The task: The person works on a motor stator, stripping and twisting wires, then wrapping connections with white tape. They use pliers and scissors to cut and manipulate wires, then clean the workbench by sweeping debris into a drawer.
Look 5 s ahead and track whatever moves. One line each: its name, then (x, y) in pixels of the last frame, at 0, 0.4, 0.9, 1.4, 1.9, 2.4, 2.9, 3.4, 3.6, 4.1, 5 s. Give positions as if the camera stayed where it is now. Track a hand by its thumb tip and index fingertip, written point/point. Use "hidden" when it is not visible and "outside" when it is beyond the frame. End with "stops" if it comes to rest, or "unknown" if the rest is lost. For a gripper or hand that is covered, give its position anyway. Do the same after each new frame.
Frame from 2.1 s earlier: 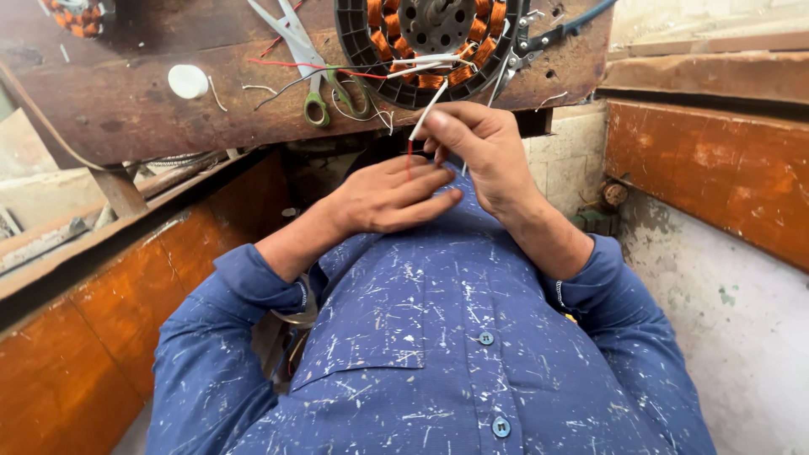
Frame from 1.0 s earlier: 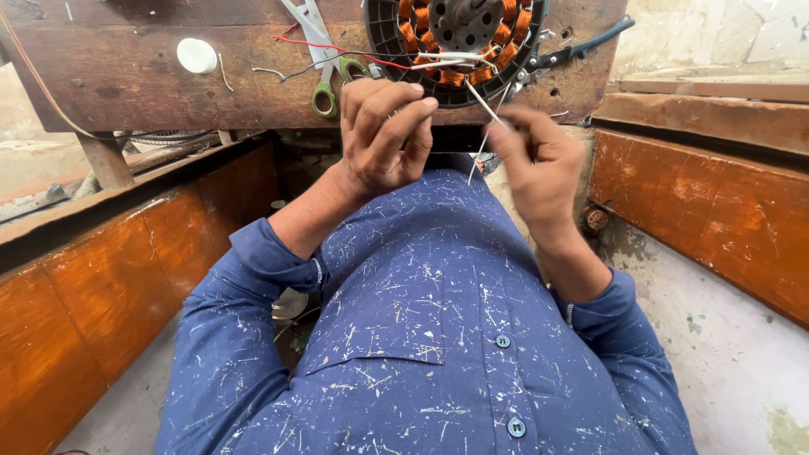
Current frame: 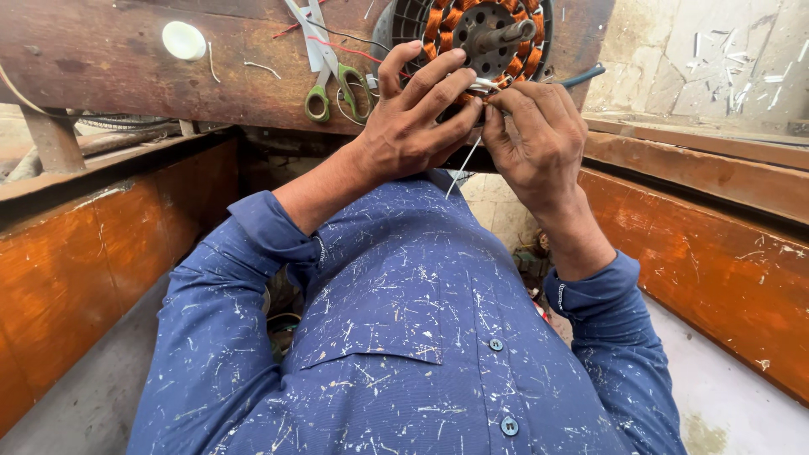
red lead wire with white sleeve: (485, 99) (508, 108) (495, 115) (503, 121) (487, 123) (527, 113) (529, 105) (529, 99) (511, 104) (511, 111) (479, 93)
left hand: (474, 125)/(469, 108) (474, 105)/(482, 94) (458, 113)/(465, 103) (450, 117)/(451, 109) (450, 119)/(456, 108) (474, 121)/(484, 105) (480, 115)/(490, 97) (480, 113)/(485, 93) (478, 121)/(479, 88) (472, 113)/(482, 82) (472, 104)/(478, 92)
right hand: (488, 107)/(498, 101) (496, 115)/(512, 85) (495, 118)/(492, 113) (494, 124)/(491, 117) (508, 110)/(478, 109) (499, 116)/(506, 92) (501, 100)/(508, 88) (498, 102)/(510, 85) (496, 103)/(511, 81) (500, 104)/(505, 95) (497, 101)/(511, 77)

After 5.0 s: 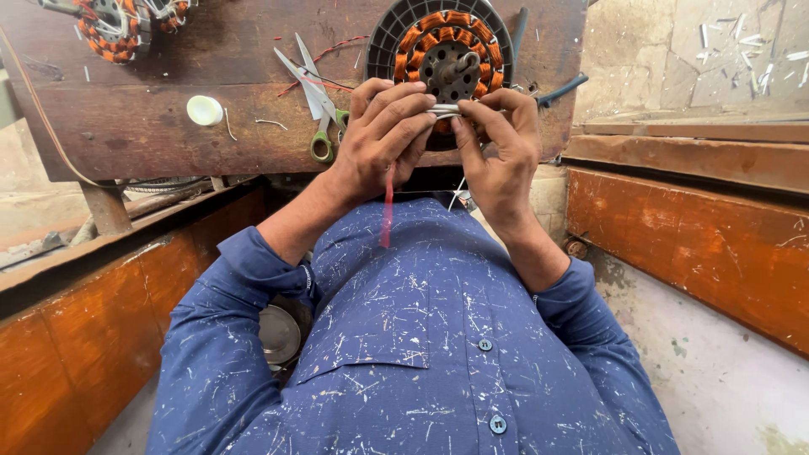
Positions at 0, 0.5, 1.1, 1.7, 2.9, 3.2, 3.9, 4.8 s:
red lead wire with white sleeve: (437, 116) (453, 114) (467, 105) (470, 108) (483, 98) hidden hidden (509, 117)
left hand: (433, 127)/(434, 116) (442, 125)/(444, 83) (403, 127)/(406, 106) (415, 127)/(408, 117) (420, 116)/(446, 104) (424, 119)/(442, 106) (478, 120)/(489, 107) (487, 207)/(501, 172)
right hand: (457, 121)/(465, 99) (456, 121)/(467, 96) (478, 140)/(497, 117) (459, 131)/(472, 110) (451, 117)/(464, 95) (451, 114)/(457, 94) (431, 174)/(435, 170) (504, 192)/(501, 197)

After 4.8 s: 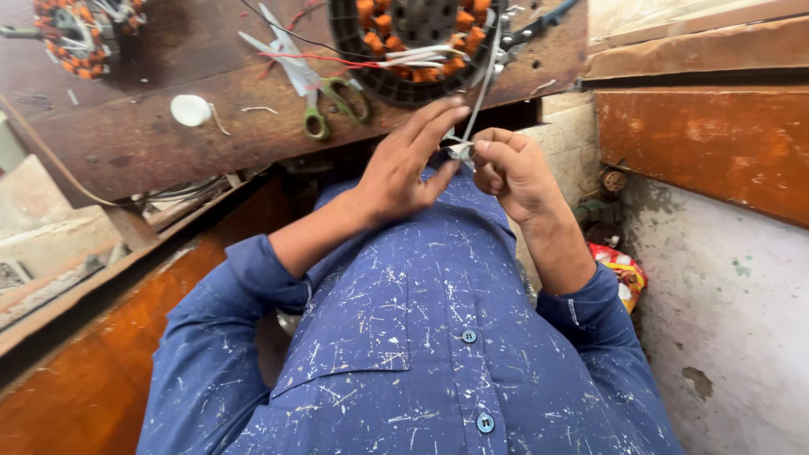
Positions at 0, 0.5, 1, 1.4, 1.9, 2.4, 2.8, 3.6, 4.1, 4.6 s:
red lead wire with white sleeve: (407, 64) (407, 64) (407, 64) (407, 64) (407, 64) (407, 64) (415, 48) hidden hidden hidden
white binding thread: (460, 150) (459, 164) (509, 163) (502, 135) (531, 135) (522, 123) (444, 71) (451, 49) (477, 56) (501, 59)
left hand: (452, 169)/(460, 127) (465, 176)/(457, 165) (508, 152)/(496, 150) (504, 140)/(493, 142) (505, 165)/(493, 159) (513, 107)/(515, 103) (413, 45)/(410, 22) (433, 47)/(428, 36) (460, 62)/(460, 48) (494, 37)/(477, 32)
right hand: (484, 145)/(482, 151) (503, 156)/(516, 155) (523, 128)/(508, 131) (715, 116)/(686, 123) (589, 87)/(569, 87) (523, 133)/(524, 123) (448, 89)/(456, 85) (449, 59)/(459, 57) (476, 65)/(485, 66) (502, 67)/(510, 70)

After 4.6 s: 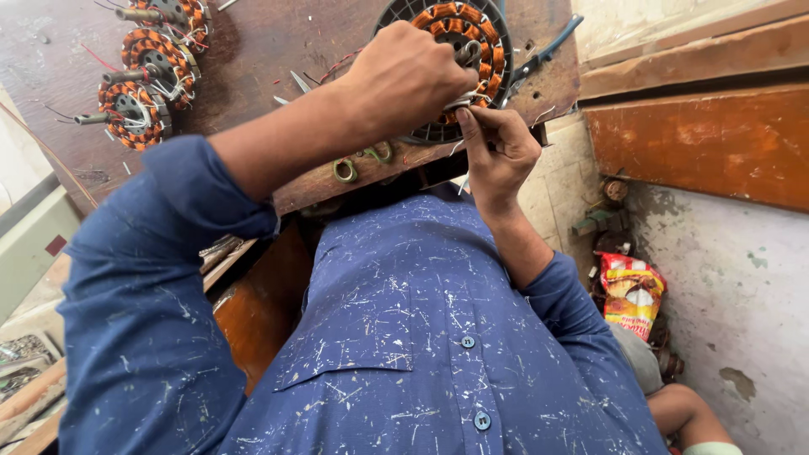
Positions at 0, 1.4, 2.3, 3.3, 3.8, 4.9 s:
red lead wire with white sleeve: hidden (366, 119) (395, 111) (353, 130) hidden hidden
white binding thread: (463, 105) (402, 99) (425, 107) (417, 116) (417, 107) (400, 109)
copper-wound motor stator: (455, 56) (455, 56) (455, 56) (455, 56) (455, 56) (388, 65)
left hand: (454, 88)/(440, 86) (389, 115)/(379, 108) (399, 111)/(402, 91) (410, 128)/(396, 108) (405, 143)/(403, 132) (384, 108)/(383, 98)
right hand: (464, 111)/(472, 112) (428, 92)/(428, 65) (413, 113)/(430, 76) (422, 107)/(418, 86) (426, 122)/(430, 99) (409, 117)/(438, 114)

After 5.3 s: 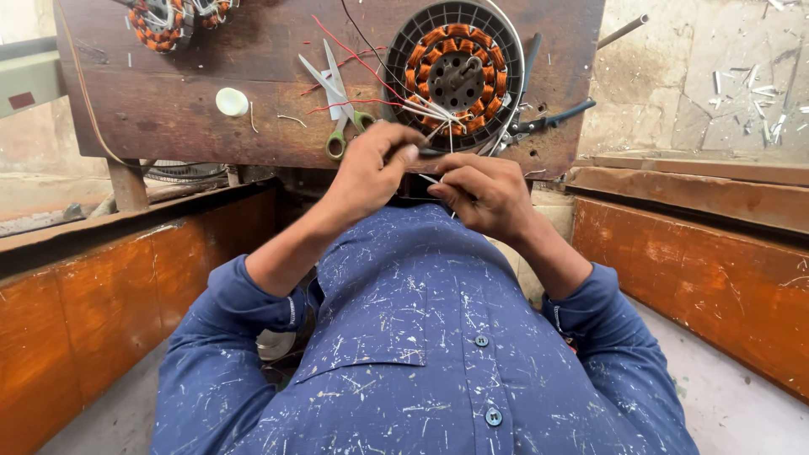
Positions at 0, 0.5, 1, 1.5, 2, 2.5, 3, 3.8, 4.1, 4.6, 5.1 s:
green-handled scissors: (339, 101) (339, 101) (339, 101) (339, 101) (339, 101) (339, 101) (339, 101) (339, 101) (339, 101) (353, 114) (451, 197)
white binding thread: (449, 134) (452, 132) (483, 117) (473, 123) (452, 136) (450, 137) (458, 133) (454, 121) (452, 137) (452, 137) (456, 125)
copper-wound motor stator: (455, 78) (455, 78) (455, 78) (473, 81) (475, 74) stops
left hand: (418, 147)/(425, 139) (430, 146)/(430, 130) (425, 144)/(427, 141) (460, 106)/(457, 103) (413, 137)/(410, 122) (423, 143)/(424, 116) (445, 148)/(458, 131) (423, 121)/(421, 118) (391, 194)/(386, 185) (358, 208)/(355, 202) (473, 145)/(433, 125)
right hand: (433, 190)/(446, 182) (437, 162)/(440, 166) (518, 56)/(506, 77) (486, 114)/(499, 129) (442, 186)/(457, 178) (444, 177)/(456, 174) (462, 151)/(458, 162) (472, 143)/(470, 149) (356, 172)/(358, 158) (353, 150)/(362, 135) (458, 273)/(415, 192)

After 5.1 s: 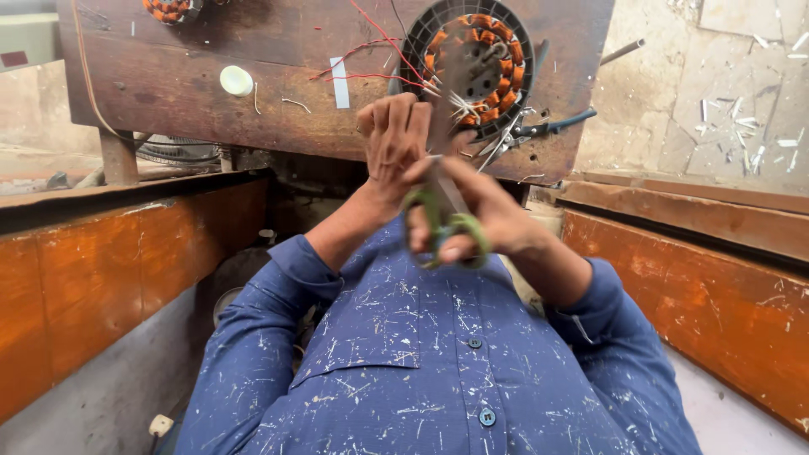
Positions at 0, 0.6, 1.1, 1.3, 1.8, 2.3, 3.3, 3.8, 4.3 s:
green-handled scissors: (439, 171) (487, 172) (488, 127) (483, 121) (590, 118) (587, 94) stops
white binding thread: (450, 112) (456, 99) (452, 98) (436, 137) (429, 135) (474, 176) (489, 132) (496, 129) (502, 141)
copper-wound motor stator: (474, 70) (474, 70) (474, 70) (474, 70) (474, 70) (474, 70) (500, 62) (522, 83) (522, 83)
left hand: (467, 138)/(429, 115) (445, 96)/(434, 100) (434, 101)/(435, 99) (431, 92)/(432, 93) (401, 120)/(398, 122) (463, 187)/(465, 176) (474, 131)/(471, 53) (470, 102)/(468, 82) (482, 127)/(494, 85)
right hand: (445, 258)/(406, 176) (534, 212)/(456, 195) (531, 159)/(435, 144) (518, 155)/(431, 140) (522, 176)/(537, 132) (515, 170)/(510, 151) (477, 152)/(490, 145) (488, 132)/(499, 131) (496, 156)/(506, 153)

